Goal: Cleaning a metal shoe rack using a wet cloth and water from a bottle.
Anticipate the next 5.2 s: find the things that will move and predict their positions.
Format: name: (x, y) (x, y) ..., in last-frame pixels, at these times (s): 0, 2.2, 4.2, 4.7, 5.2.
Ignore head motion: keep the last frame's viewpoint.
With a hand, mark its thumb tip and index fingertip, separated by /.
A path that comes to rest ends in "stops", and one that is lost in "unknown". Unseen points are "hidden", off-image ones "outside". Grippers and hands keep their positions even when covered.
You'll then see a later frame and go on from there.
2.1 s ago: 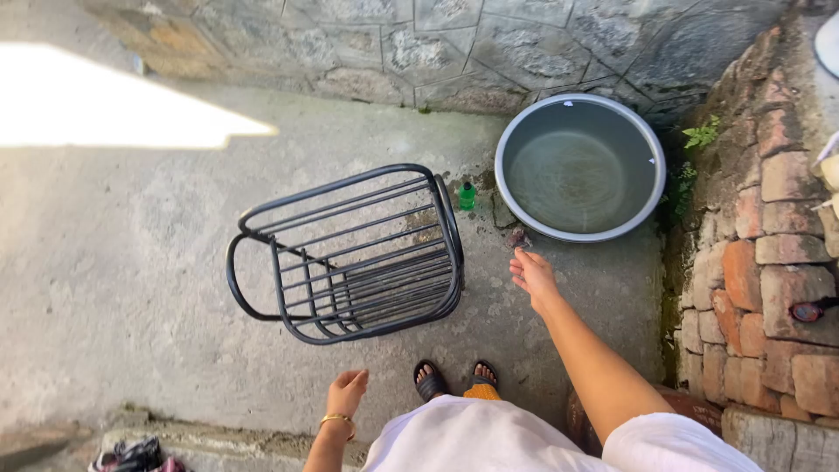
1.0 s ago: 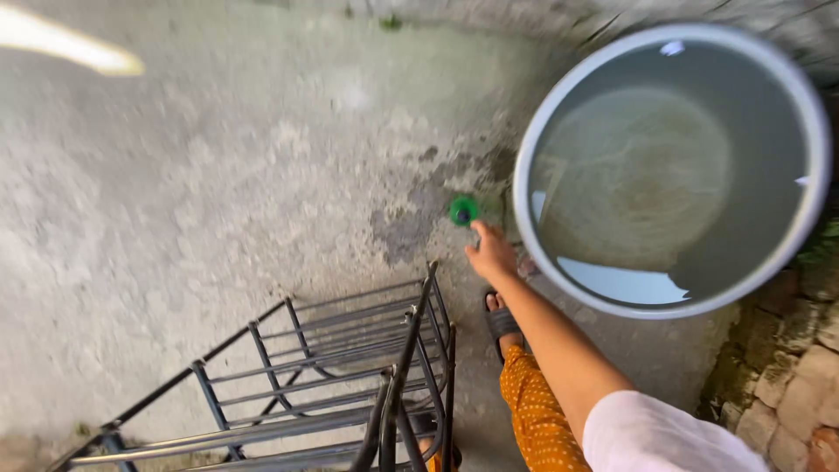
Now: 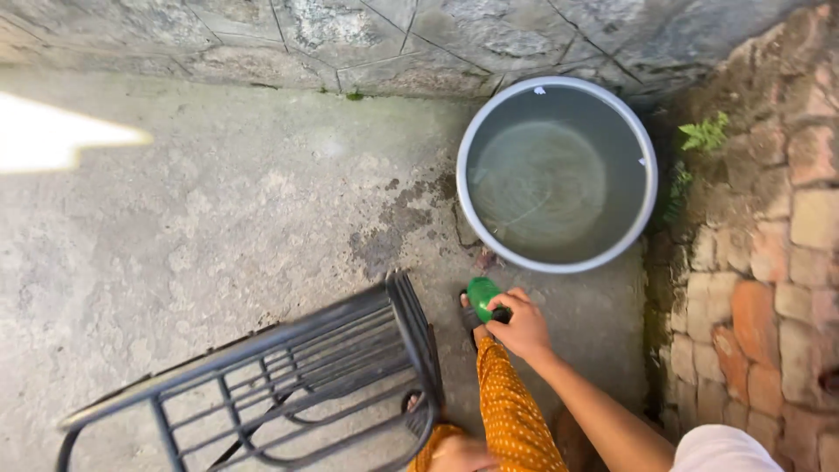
green plastic bottle: (485, 299) outside (310, 404) (299, 412) outside
small brownish cloth: (486, 258) (486, 398) (262, 371) (262, 371) hidden
left hand: outside/(515, 461) outside unknown
right hand: (490, 326)/(493, 312) (510, 426)/(500, 416) outside/(242, 431) outside outside

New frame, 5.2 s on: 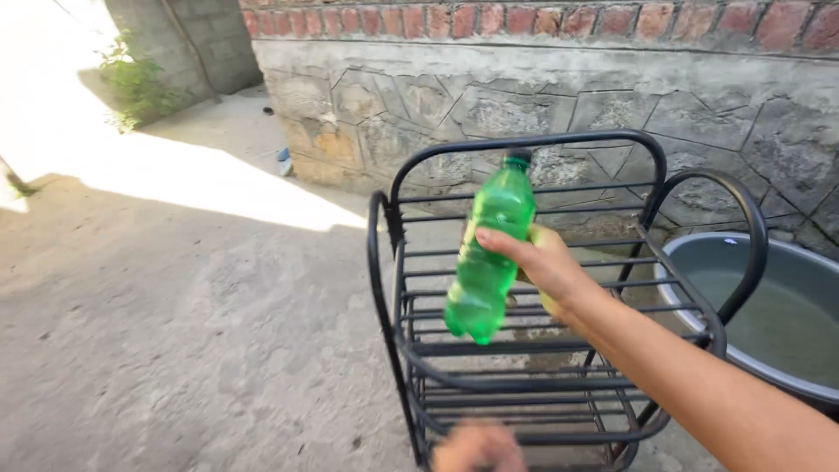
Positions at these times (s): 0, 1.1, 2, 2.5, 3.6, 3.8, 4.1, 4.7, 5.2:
green plastic bottle: (492, 249) (443, 77) (458, 51) (485, 48) (513, 38) (506, 51) (494, 43) (416, 92) (395, 85)
small brownish cloth: hidden (513, 163) (460, 168) (494, 158) (511, 170) (522, 144) (518, 108) (558, 115) (516, 164)
right hand: (481, 241)/(475, 235) (539, 147)/(537, 139) (468, 175)/(474, 151) (506, 166)/(513, 143) (521, 160)/(527, 147) (540, 133)/(534, 126) (504, 108)/(525, 69) (533, 112)/(554, 100) (525, 151)/(515, 139)

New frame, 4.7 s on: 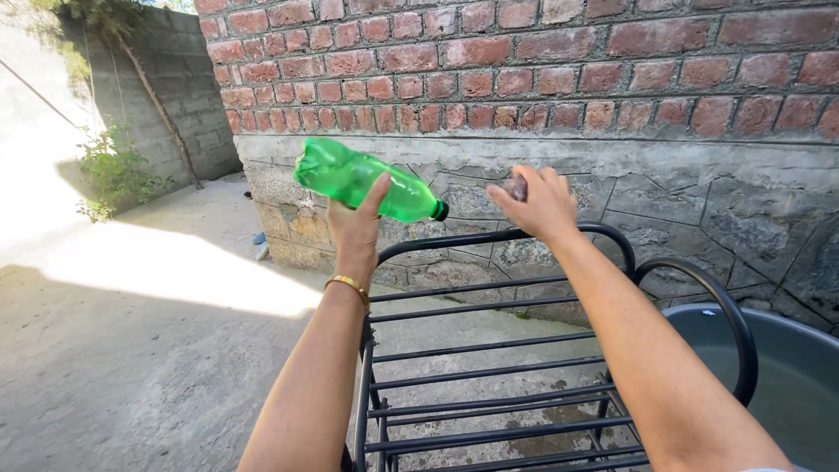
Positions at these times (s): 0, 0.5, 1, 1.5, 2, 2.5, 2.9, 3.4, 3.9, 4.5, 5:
green plastic bottle: (367, 182) (347, 177) (343, 190) (335, 193) (331, 192) (325, 197) (312, 205) (394, 189) (466, 152) (546, 124) (583, 127)
small brownish cloth: (515, 189) (475, 234) (426, 232) (429, 237) (413, 241) (388, 246) (417, 243) (464, 235) (545, 227) (573, 223) (602, 219)
left hand: (391, 178)/(364, 166) (363, 177)/(336, 164) (344, 183)/(319, 176) (341, 184)/(319, 179) (331, 183)/(305, 179) (334, 186)/(304, 180) (312, 190)/(295, 192) (397, 182)/(375, 172) (488, 149)/(458, 138) (575, 134)/(537, 121) (615, 142)/(573, 124)
right hand: (483, 193)/(504, 180) (481, 229)/(472, 217) (420, 238)/(418, 228) (431, 234)/(424, 224) (416, 237)/(404, 229) (388, 251)/(379, 236) (422, 234)/(412, 231) (465, 242)/(459, 221) (549, 222)/(541, 213) (579, 218)/(571, 210) (600, 220)/(610, 220)

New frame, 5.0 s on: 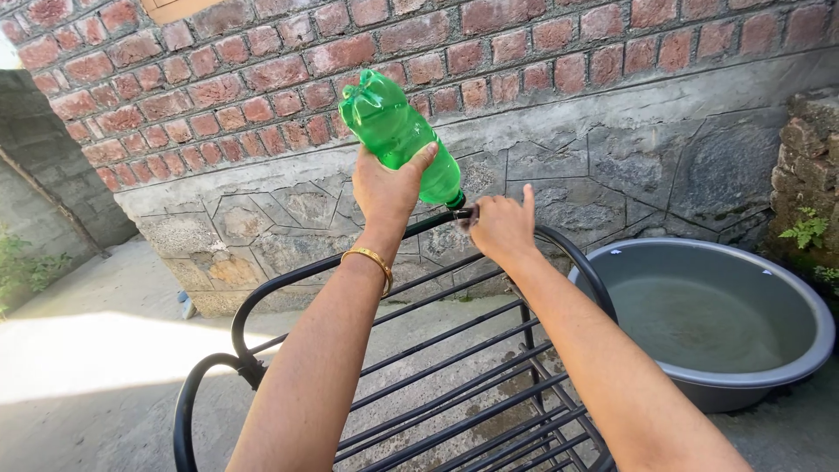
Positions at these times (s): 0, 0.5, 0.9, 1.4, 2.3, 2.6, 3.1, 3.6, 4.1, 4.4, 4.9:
green plastic bottle: (401, 138) (419, 129) (422, 121) (412, 120) (315, 140) (250, 162) (213, 334) outside outside outside outside
small brownish cloth: (468, 218) (447, 223) (465, 218) (453, 216) (376, 245) (328, 256) (430, 328) (425, 420) (418, 419) (417, 397) (428, 423)
left hand: (434, 148)/(394, 135) (454, 142)/(410, 120) (457, 140)/(415, 114) (447, 136)/(405, 113) (353, 153)/(308, 135) (289, 165)/(246, 160) (191, 328)/(209, 311) outside outside outside outside
right hand: (465, 219)/(476, 216) (460, 230)/(443, 208) (479, 227)/(470, 211) (464, 226)/(454, 208) (390, 256)/(367, 236) (345, 268)/(321, 250) (429, 341)/(418, 318) (427, 454)/(416, 436) (409, 420)/(400, 410) (409, 404)/(401, 395) (400, 441)/(396, 418)

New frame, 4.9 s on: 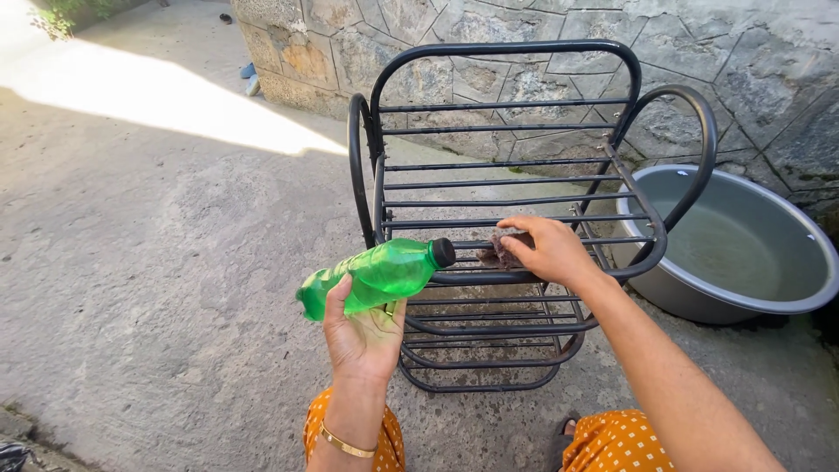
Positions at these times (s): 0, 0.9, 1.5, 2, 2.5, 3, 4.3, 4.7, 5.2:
green plastic bottle: (374, 278) (388, 287) (404, 286) (404, 268) (419, 263) (415, 251) (430, 221) (424, 234) (416, 237)
small brownish cloth: (506, 246) (479, 320) stops
left hand: (346, 279)/(360, 262) (380, 291)/(377, 272) (394, 288)/(395, 272) (421, 271)/(401, 252) (408, 258)/(412, 247) (419, 249)/(400, 236) (461, 240)/(436, 215) (417, 227)/(416, 217) (421, 234)/(411, 221)
right hand: (504, 241)/(501, 226) (466, 255)/(477, 286) (488, 271)/(504, 281) (489, 242)/(502, 279) (500, 258)/(517, 269) (504, 231)/(502, 254) (500, 230)/(517, 267) (512, 240)/(515, 232) (509, 220)/(504, 241)

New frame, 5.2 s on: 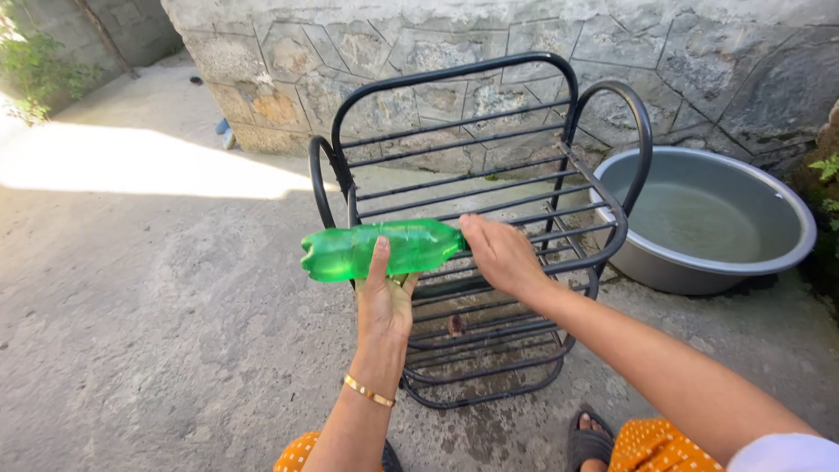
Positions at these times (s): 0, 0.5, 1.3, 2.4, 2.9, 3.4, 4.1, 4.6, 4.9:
green plastic bottle: (384, 249) (353, 258) (358, 264) outside outside outside outside outside (280, 14)
small brownish cloth: (456, 325) (456, 325) (455, 360) (459, 87) (406, 104) (397, 109) (382, 116) (334, 130) (333, 155)
left hand: (385, 245)/(378, 235) (370, 255)/(348, 244) (359, 260)/(349, 249) outside outside outside (355, 9)/outside (318, 25)/outside (312, 36)/outside
right hand: (468, 219)/(471, 239) (479, 363)/(473, 354) (465, 365)/(468, 364) (469, 90)/(465, 77) (411, 113)/(408, 92) (414, 113)/(395, 90) (394, 117)/(369, 102) (350, 128)/(327, 126) (345, 147)/(328, 149)

